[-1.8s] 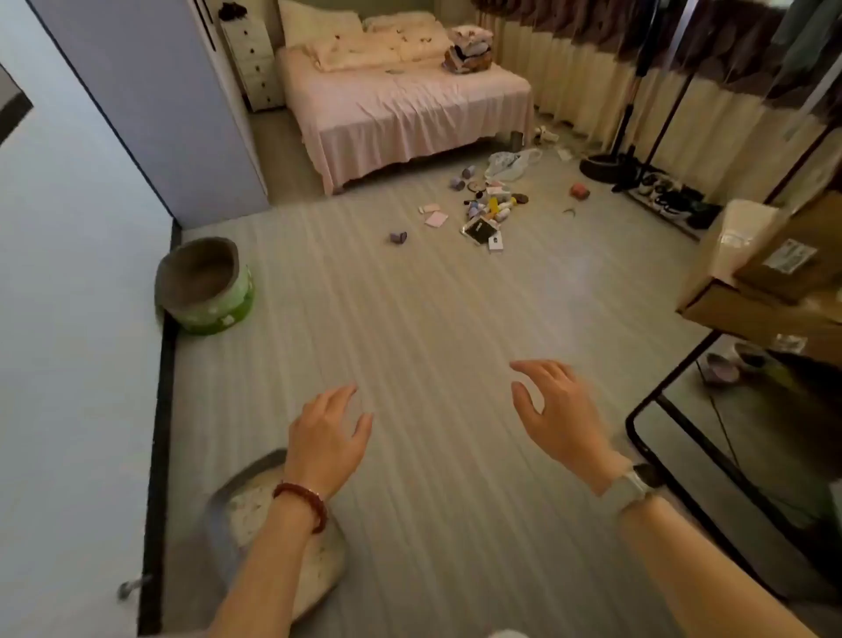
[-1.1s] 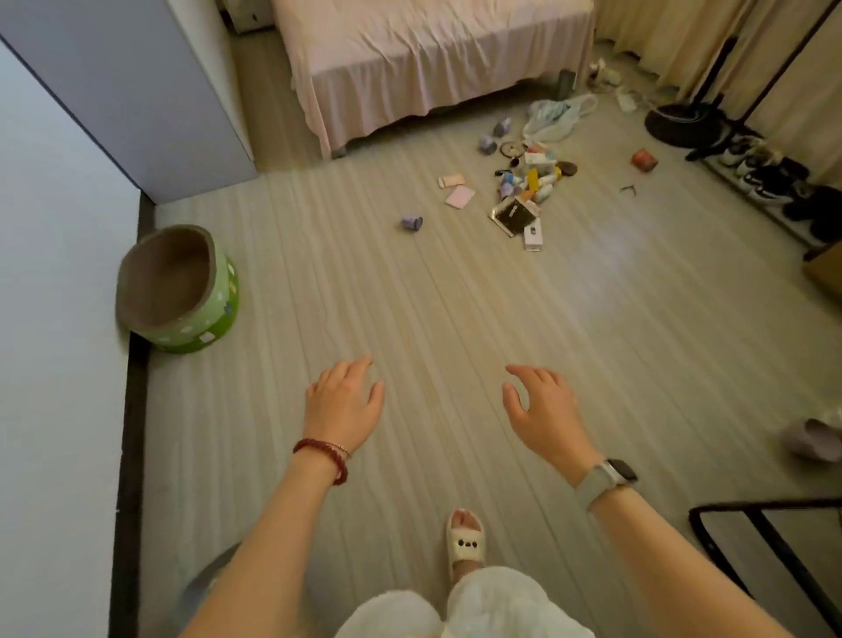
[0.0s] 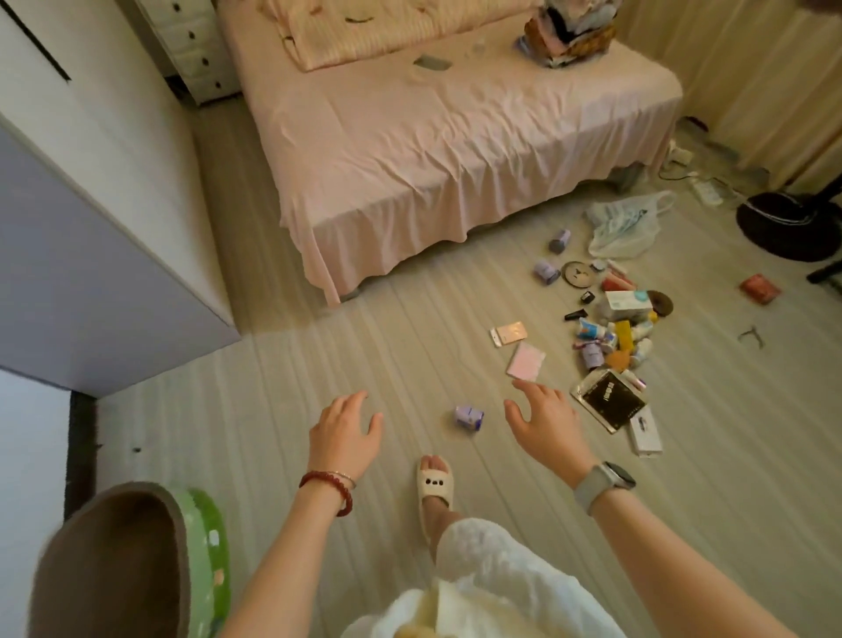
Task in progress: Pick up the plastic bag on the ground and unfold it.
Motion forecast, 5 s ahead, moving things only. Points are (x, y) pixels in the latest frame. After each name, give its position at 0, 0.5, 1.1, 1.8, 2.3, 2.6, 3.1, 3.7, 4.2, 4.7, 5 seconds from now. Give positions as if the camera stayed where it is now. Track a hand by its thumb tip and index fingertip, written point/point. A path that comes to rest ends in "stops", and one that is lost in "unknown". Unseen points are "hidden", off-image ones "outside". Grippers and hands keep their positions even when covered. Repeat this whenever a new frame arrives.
white plastic bag with blue logo: (626, 225) (626, 225) (626, 225) (626, 225) (626, 225) (632, 207) (716, 172) (840, 123) outside outside outside
left hand: (375, 409)/(365, 388) (397, 175)/(392, 170) (547, 76)/(549, 77) (665, 98)/(664, 103) (617, 218)/(618, 214) (621, 199)/(620, 195) (726, 162)/(738, 167) outside outside outside outside
right hand: (505, 397)/(512, 377) (481, 185)/(489, 185) (601, 99)/(613, 108) (695, 126)/(699, 137) (641, 233)/(650, 250) (652, 215)/(651, 216) (734, 173)/(736, 170) outside outside outside (826, 178)/(827, 186)

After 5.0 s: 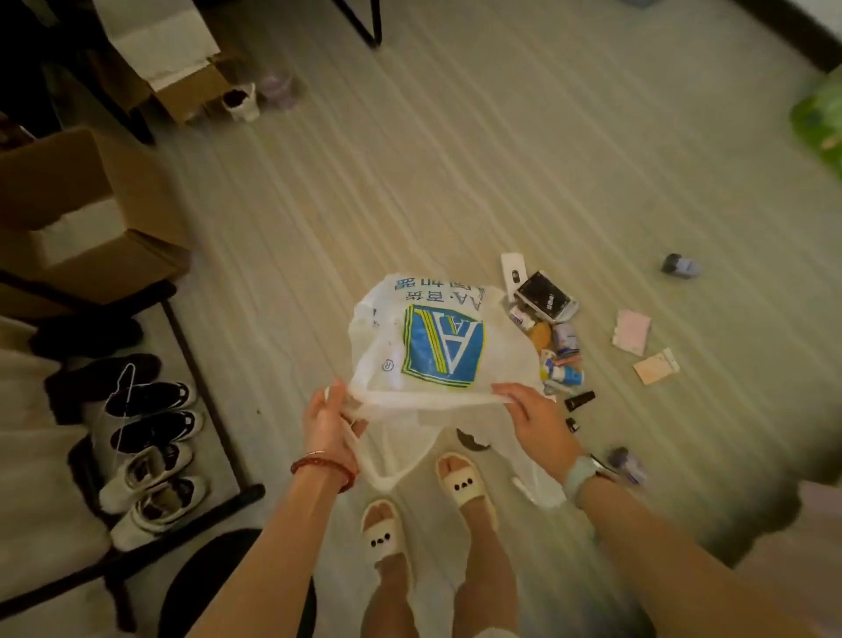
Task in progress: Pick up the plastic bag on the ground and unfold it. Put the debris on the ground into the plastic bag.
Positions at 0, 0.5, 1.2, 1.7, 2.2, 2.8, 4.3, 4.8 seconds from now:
white plastic bag with blue logo: (441, 368) (450, 460) (437, 433) (424, 427) (418, 426) (426, 415) (430, 424) (430, 424)
dark brown round coaster: (472, 438) (472, 438) (472, 438) (472, 438) (472, 438) (472, 438) (419, 425) (420, 423)
red drink can: (344, 455) (344, 455) (344, 455) (344, 455) (344, 455) (344, 455) hidden (390, 431)
left hand: (340, 378)/(343, 393) (382, 418)/(384, 422) (426, 403)/(421, 400) (406, 400)/(393, 382) (414, 452)/(413, 414) (423, 417)/(416, 387) (361, 436)/(337, 426) (399, 425)/(381, 402)
right hand: (507, 398)/(495, 393) (483, 427)/(479, 407) (468, 410)/(466, 394) (463, 444)/(459, 432) (449, 441)/(438, 410) (476, 418)/(478, 412) (428, 434)/(424, 417) (470, 438)/(470, 425)

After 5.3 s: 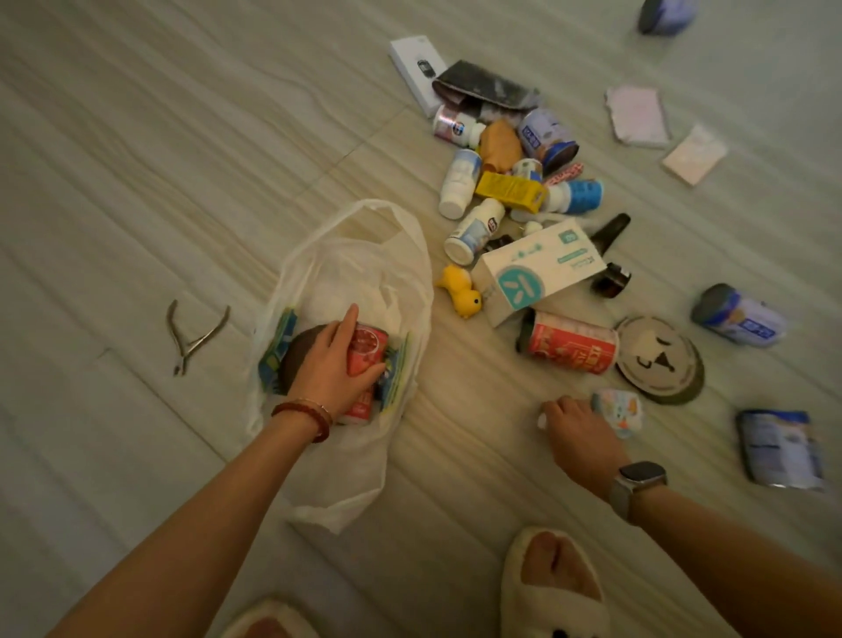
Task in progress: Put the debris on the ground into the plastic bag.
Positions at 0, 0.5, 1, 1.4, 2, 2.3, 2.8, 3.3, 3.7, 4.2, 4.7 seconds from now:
white plastic bag with blue logo: (345, 355) (345, 355) (345, 372) (344, 375) (344, 375) (344, 375) (328, 356) (357, 315) stops
red drink can: (364, 368) (346, 370) stops
red drink can: (568, 342) (568, 342) (568, 342) (568, 342) (568, 342) (568, 342) (568, 342) (568, 342) (553, 345) (615, 307) (349, 209)
small white tube: (545, 421) (366, 285) (359, 320) stops
yellow rubber duck: (460, 291) (460, 291) (454, 277) (455, 300) (364, 303) (379, 295) stops
metal cuticle nippers: (191, 338) (191, 338) (191, 338) (195, 330) (220, 282) (337, 326) (328, 323) stops
white and teal box: (539, 270) (539, 270) (539, 270) (539, 270) (539, 270) (539, 270) (539, 270) (539, 270) (552, 261) (549, 222) (210, 161)
left hand: (385, 363)/(351, 298) (290, 360)/(241, 325) (284, 349)/(267, 330) (214, 352)/(183, 333) (202, 313)/(201, 300) (317, 341)/(319, 334) (258, 285)/(258, 285) (371, 297)/(353, 260) (542, 303)/(540, 240) (549, 266)/(543, 204) (237, 225)/(175, 146)
right hand: (550, 423)/(541, 407) (381, 283)/(376, 262) (452, 307)/(458, 270) (450, 314)/(459, 291) (373, 320)/(370, 297) (417, 304)/(435, 265) (422, 247)/(424, 252) (508, 316)/(517, 281) (547, 366)/(560, 313) (575, 342)/(622, 293) (360, 288)/(376, 199)

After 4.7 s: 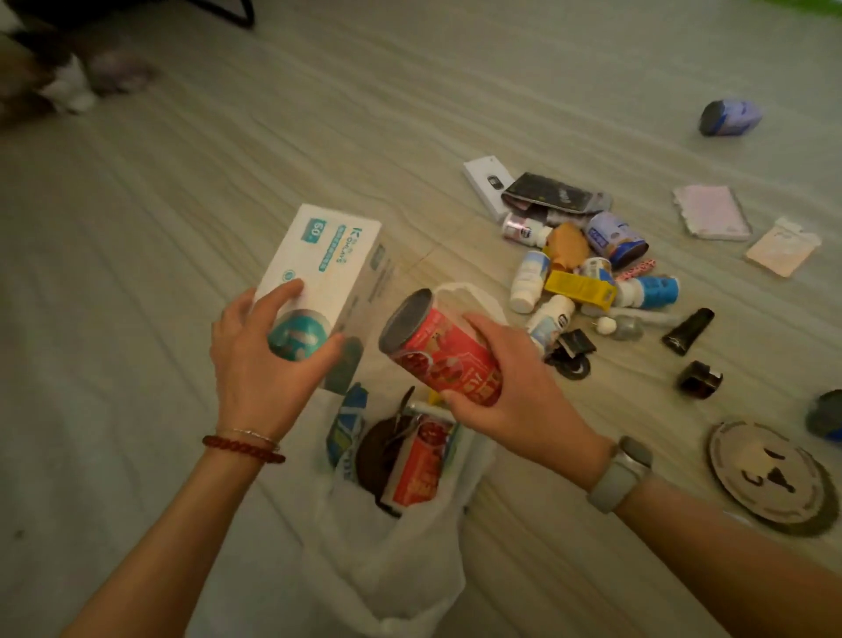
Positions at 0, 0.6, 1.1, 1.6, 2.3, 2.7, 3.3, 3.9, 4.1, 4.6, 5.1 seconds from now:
white plastic bag with blue logo: (401, 480) (401, 480) (417, 512) (430, 479) (416, 458) (415, 438) (415, 389) (416, 427) stops
red drink can: (445, 350) (361, 443) (376, 373) stops
white and teal box: (325, 287) (266, 350) (335, 392) (445, 418) (416, 431) (399, 410) (427, 426) stops
round beige animal-face coaster: (770, 474) (770, 474) (770, 474) (770, 474) (770, 474) (770, 474) (770, 474) (770, 474) (770, 474) (753, 469) (738, 468)
small cartoon-printed case: (711, 529) (711, 529) (711, 529) (711, 529) (711, 529) (711, 529) (711, 529) (711, 529) (711, 529) (727, 535) (691, 480)
left hand: (341, 337)/(303, 279) (288, 392)/(249, 347) (344, 457)/(323, 389) (451, 465)/(419, 408) (385, 408)/(352, 395) (358, 397)/(328, 381) (299, 326)/(296, 334) (461, 408)/(446, 358) (590, 447)/(590, 397) (733, 539)/(697, 473) (704, 495)/(690, 459)
right hand: (439, 394)/(455, 314) (389, 435)/(359, 409) (454, 370)/(452, 355) (487, 340)/(486, 329) (453, 381)/(459, 384) (498, 370)/(488, 372) (525, 292)/(531, 270) (530, 398)/(520, 355) (693, 436)/(685, 401) (752, 468)/(829, 478) (766, 463)/(783, 446)

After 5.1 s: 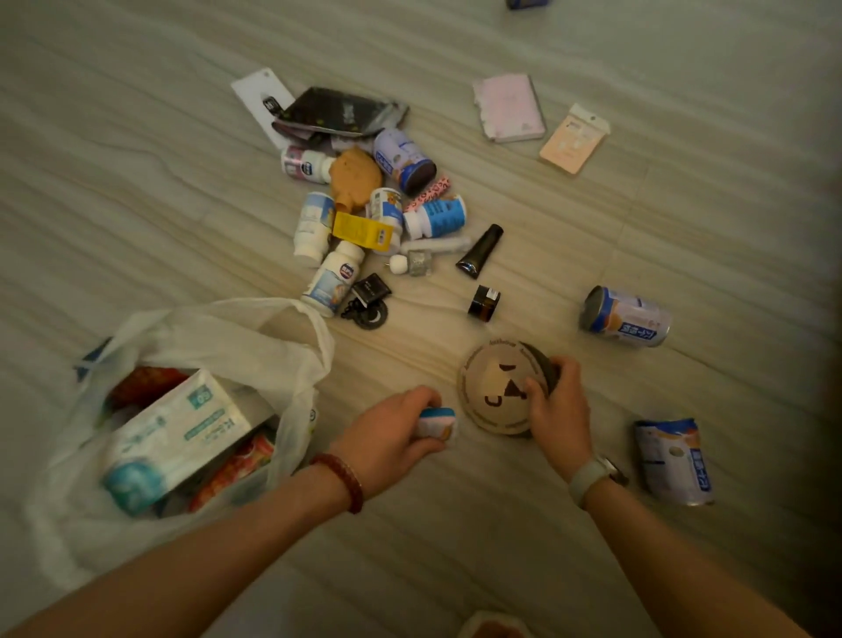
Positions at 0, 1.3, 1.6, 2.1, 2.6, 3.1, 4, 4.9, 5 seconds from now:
white plastic bag with blue logo: (184, 428) (169, 432) (161, 441) (120, 490) stops
round beige animal-face coaster: (505, 387) (8, 524) outside stops
small cartoon-printed case: (435, 424) hidden (80, 540) stops
small black jar: (484, 304) (484, 304) (484, 304) (484, 304) (484, 304) (475, 325) hidden hidden hidden
purple and blue can: (674, 460) (674, 460) (674, 460) (674, 460) (661, 433) (579, 406) (137, 396) (132, 410) (132, 410)
left hand: (447, 435)/(442, 401) outside outside (230, 378)/(200, 330) (508, 325)/(488, 268) (484, 326)/(475, 304) (69, 420)/outside (25, 369)/outside (68, 339)/(37, 309)
right hand: (527, 377)/(543, 356) (122, 446)/(117, 413) (116, 484)/(86, 453) (323, 330)/(301, 300) (636, 426)/(682, 394) (553, 406)/(604, 364) (92, 432)/(56, 328) (177, 369)/(132, 327) (204, 357)/(172, 316)

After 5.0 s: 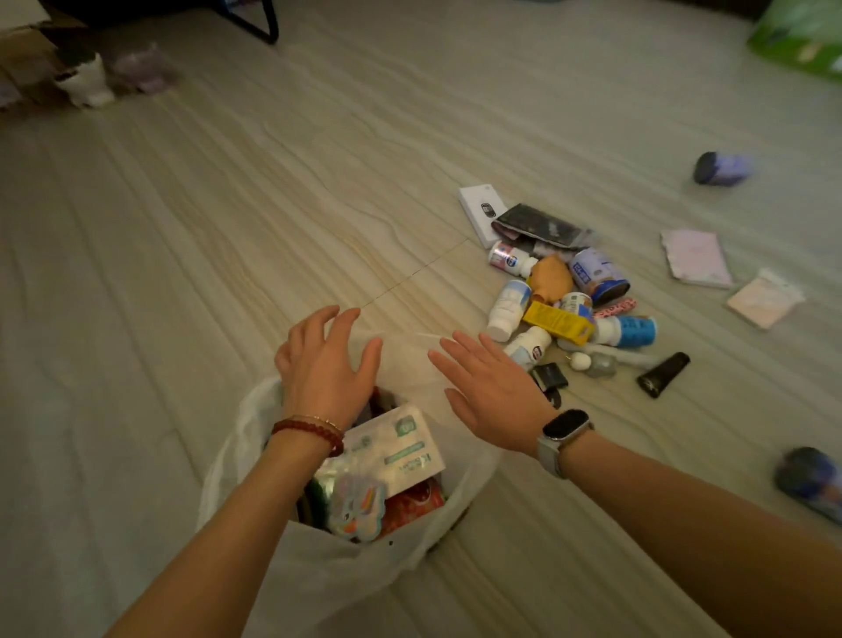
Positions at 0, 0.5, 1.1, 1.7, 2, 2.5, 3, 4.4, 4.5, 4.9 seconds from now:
white plastic bag with blue logo: (355, 480) (355, 480) (355, 480) (355, 480) (355, 480) (367, 477) (359, 479) (359, 426) stops
purple and blue can: (812, 483) outside (683, 462) (444, 360) (367, 383) (387, 385) (401, 389) (385, 395) stops
white pill bottle with pale blue label: (526, 349) (555, 359) (597, 373) (332, 394) (295, 404) (292, 424) stops
small yellow box: (558, 321) (558, 321) (558, 321) (558, 321) (558, 321) (558, 321) (558, 321) (550, 346) (545, 345) (609, 327)
black clip with ring: (549, 383) (549, 383) (549, 383) (549, 383) (549, 383) (549, 383) (549, 383) (589, 432) (599, 435) (623, 427)
left hand: (374, 336)/(355, 308) (579, 372)/(557, 321) (599, 394)/(574, 352) (350, 398)/(330, 341) (295, 428)/(293, 380) (316, 369)/(300, 353) (286, 342)/(292, 348) (538, 355)/(579, 337) (549, 355)/(572, 345) (622, 342)/(609, 298)
right hand: (445, 386)/(428, 344) (780, 477)/(824, 435) (685, 475)/(715, 433) (436, 376)/(466, 300) (370, 409)/(361, 341) (378, 407)/(373, 341) (402, 409)/(412, 336) (581, 435)/(582, 410) (600, 442)/(591, 416) (625, 422)/(622, 389)

